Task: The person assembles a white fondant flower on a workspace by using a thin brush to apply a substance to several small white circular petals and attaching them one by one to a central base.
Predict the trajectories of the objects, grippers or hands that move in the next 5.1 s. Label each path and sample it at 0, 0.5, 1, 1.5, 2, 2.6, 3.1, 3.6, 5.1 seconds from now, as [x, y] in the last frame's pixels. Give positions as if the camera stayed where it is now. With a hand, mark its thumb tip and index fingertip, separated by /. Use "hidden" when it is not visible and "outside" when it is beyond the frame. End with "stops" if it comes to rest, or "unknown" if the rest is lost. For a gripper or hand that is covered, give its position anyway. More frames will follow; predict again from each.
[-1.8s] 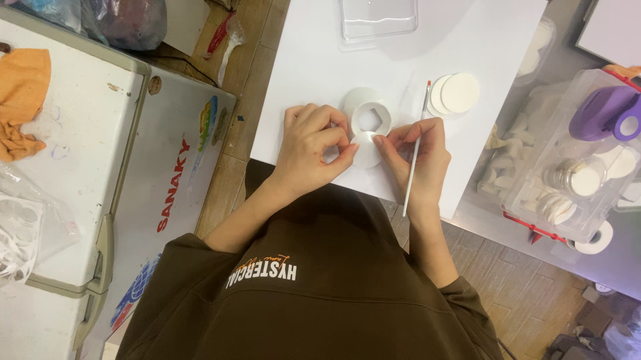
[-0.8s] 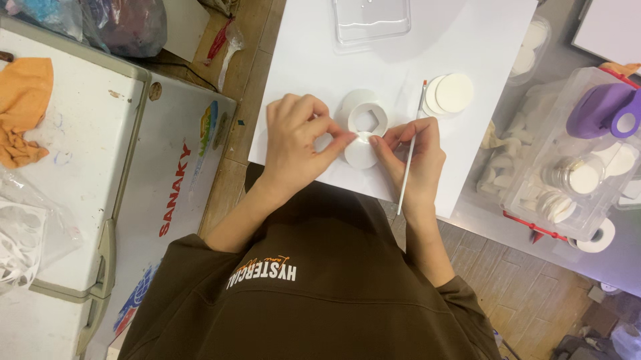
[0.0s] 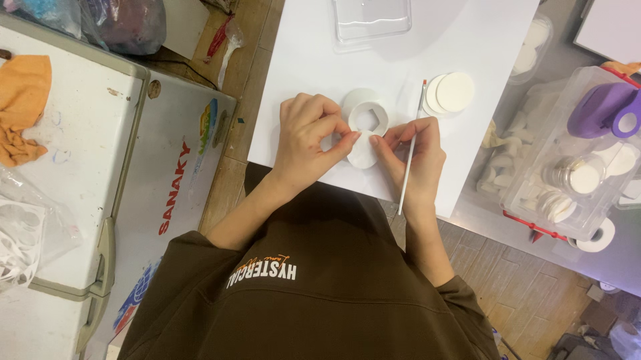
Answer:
thin white brush: [413, 147] [413, 148] [413, 146] [415, 145] [400, 153] [419, 160] [450, 36] [432, 3] [474, 152]
white cone-shaped flower base: [365, 113] [367, 113] [371, 112] [370, 115] [371, 117] [365, 126] [361, 130] [355, 132] [360, 130]
left hand: [357, 138]/[341, 137] [358, 135]/[344, 135] [356, 131]/[343, 133] [367, 144]/[362, 136] [368, 139]/[359, 134] [366, 149]/[357, 144] [362, 158]/[346, 151] [363, 166]/[343, 155] [362, 170]/[344, 153]
right hand: [374, 137]/[404, 138] [375, 136]/[405, 137] [377, 137]/[401, 133] [375, 138]/[402, 133] [378, 142]/[388, 154] [392, 148]/[404, 135] [418, 40]/[413, 32] [401, 16]/[400, 31] [422, 145]/[412, 147]

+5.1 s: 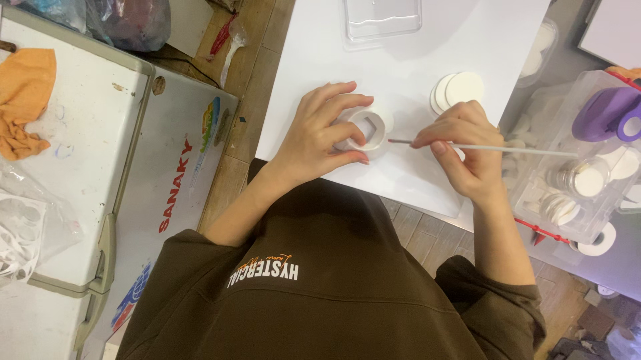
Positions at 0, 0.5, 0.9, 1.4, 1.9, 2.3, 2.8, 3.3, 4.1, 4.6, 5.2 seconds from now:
thin white brush: [481, 148] [517, 158] [495, 107] [505, 103] [515, 95] [515, 102] [506, 133] [434, 140] [426, 138] [424, 137] [420, 137]
white cone-shaped flower base: [366, 126] [363, 123] [368, 134] [366, 127] [367, 127] [366, 127] [370, 120] [371, 108] stops
thin white round petal: [465, 89] [465, 89] [459, 98] [469, 94] [477, 90] [474, 87] [441, 130] [375, 146] [370, 140] stops
left hand: [367, 166]/[350, 148] [360, 157]/[356, 146] [362, 151]/[350, 148] [357, 154]/[354, 134] [346, 152]/[344, 140] [345, 152]/[345, 143] [352, 146]/[360, 128] [362, 141]/[348, 145] [359, 135]/[342, 143] [357, 138]/[341, 144] [361, 139]/[354, 134]
right hand: [429, 141]/[418, 143] [457, 133]/[441, 133] [463, 106]/[486, 101] [470, 92]/[497, 94] [469, 95]/[501, 91] [483, 90]/[505, 105] [459, 126]/[498, 128] [387, 139]/[427, 136] [387, 130]/[420, 129] [383, 130]/[417, 130] [380, 131]/[414, 130]

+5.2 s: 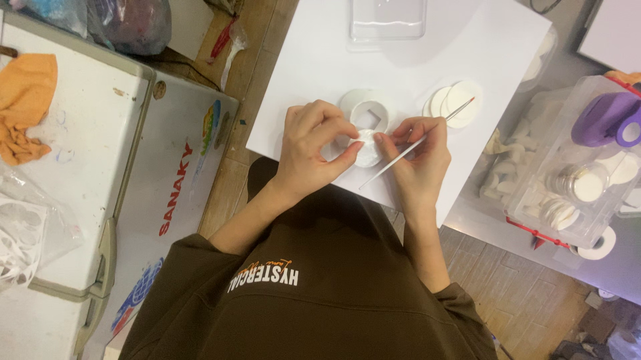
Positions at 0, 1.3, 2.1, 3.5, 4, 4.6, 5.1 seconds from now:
thin white brush: [417, 143] [486, 79] [442, 3] [449, 148] [519, 111] [482, 85] [453, 144]
white cone-shaped flower base: [366, 114] [367, 121] [357, 118] [355, 119] stops
left hand: [358, 146]/[350, 140] [365, 141]/[351, 139] [362, 140]/[351, 138] [367, 146]/[345, 140] [354, 146]/[353, 113] [361, 150]/[361, 105] [364, 147]/[360, 103]
right hand: [377, 137]/[410, 136] [457, 55]/[431, 47] [421, 1]/[422, 15] [408, 139]/[406, 138] [474, 92]/[480, 88] [446, 73]/[438, 80] [423, 135]/[414, 134]

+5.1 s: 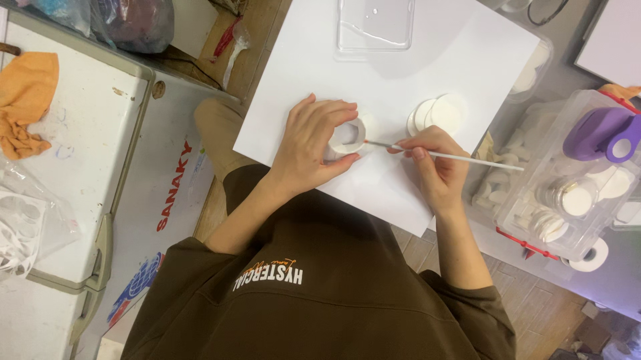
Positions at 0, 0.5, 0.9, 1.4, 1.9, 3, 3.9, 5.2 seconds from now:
thin white brush: [444, 155] [483, 167] [480, 115] [498, 116] [482, 124] [398, 126] [395, 124] [380, 129]
white cone-shaped flower base: [348, 132] [344, 133] [345, 130] [351, 124] [350, 121] [341, 113] stops
thin white round petal: [450, 112] [450, 112] [443, 114] [447, 111] [453, 112] [340, 149] [342, 144] [345, 139]
left hand: [356, 156]/[352, 113] [337, 162]/[351, 117] [338, 155]/[354, 110] [354, 153]/[354, 116] [331, 147]/[327, 117] [331, 139]/[318, 147] [332, 137]/[318, 147] [350, 140]/[336, 135]
right hand: [414, 146]/[405, 144] [456, 136]/[453, 126] [430, 121]/[467, 112] [462, 112]/[487, 113] [464, 108]/[475, 118] [357, 134]/[385, 125] [359, 127]/[386, 127] [364, 138]/[359, 138]

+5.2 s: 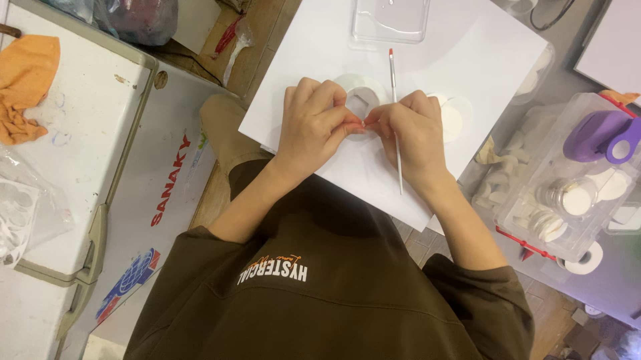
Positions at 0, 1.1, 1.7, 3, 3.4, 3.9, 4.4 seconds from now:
thin white brush: [397, 121] [455, 10] [444, 174] [430, 171] [500, 159] [497, 103] [539, 115]
white cone-shaped flower base: [359, 102] [357, 114] [360, 116] [363, 119] [364, 118] [366, 112] [368, 111]
thin white round petal: hidden hidden [455, 102] [455, 102] [455, 102] [464, 101] [486, 106]
left hand: [366, 131]/[352, 125] [368, 142]/[351, 139] [367, 141]/[352, 138] [369, 145]/[361, 127] [360, 145]/[366, 127] [361, 143]/[359, 114] [352, 128]/[345, 116]
right hand: [379, 130]/[376, 129] [402, 22]/[397, 25] [411, 150]/[404, 144] [395, 154]/[386, 152] [472, 117]/[468, 108] [449, 111]/[488, 98] [485, 100]/[533, 99]

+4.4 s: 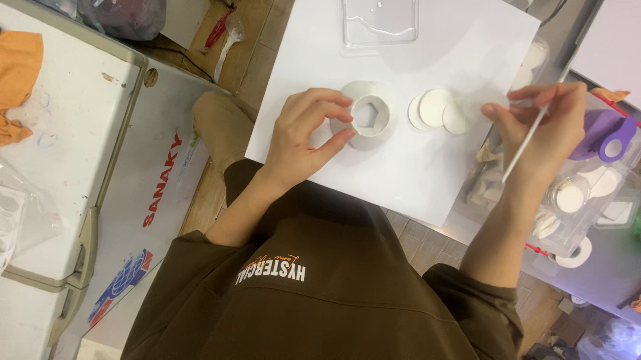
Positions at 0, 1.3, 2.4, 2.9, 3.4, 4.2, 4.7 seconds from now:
thin white brush: [539, 118] [415, 130] [409, 128] [400, 142] [463, 48] [462, 138] [430, 146]
thin white round petal: [486, 108] [366, 142] [364, 142] [366, 135] hidden hidden hidden
left hand: [352, 133]/[345, 121] [356, 140]/[341, 146] [364, 135]/[357, 128] [369, 133]/[357, 129] [367, 141]/[353, 138] [360, 146]/[354, 138] [360, 149]/[351, 139]
right hand: [485, 102]/[533, 102] [374, 128]/[408, 121] [371, 126]/[403, 121] [386, 137]/[391, 144] [424, 42]/[409, 36] [411, 134]/[406, 134] [378, 147]/[380, 139]

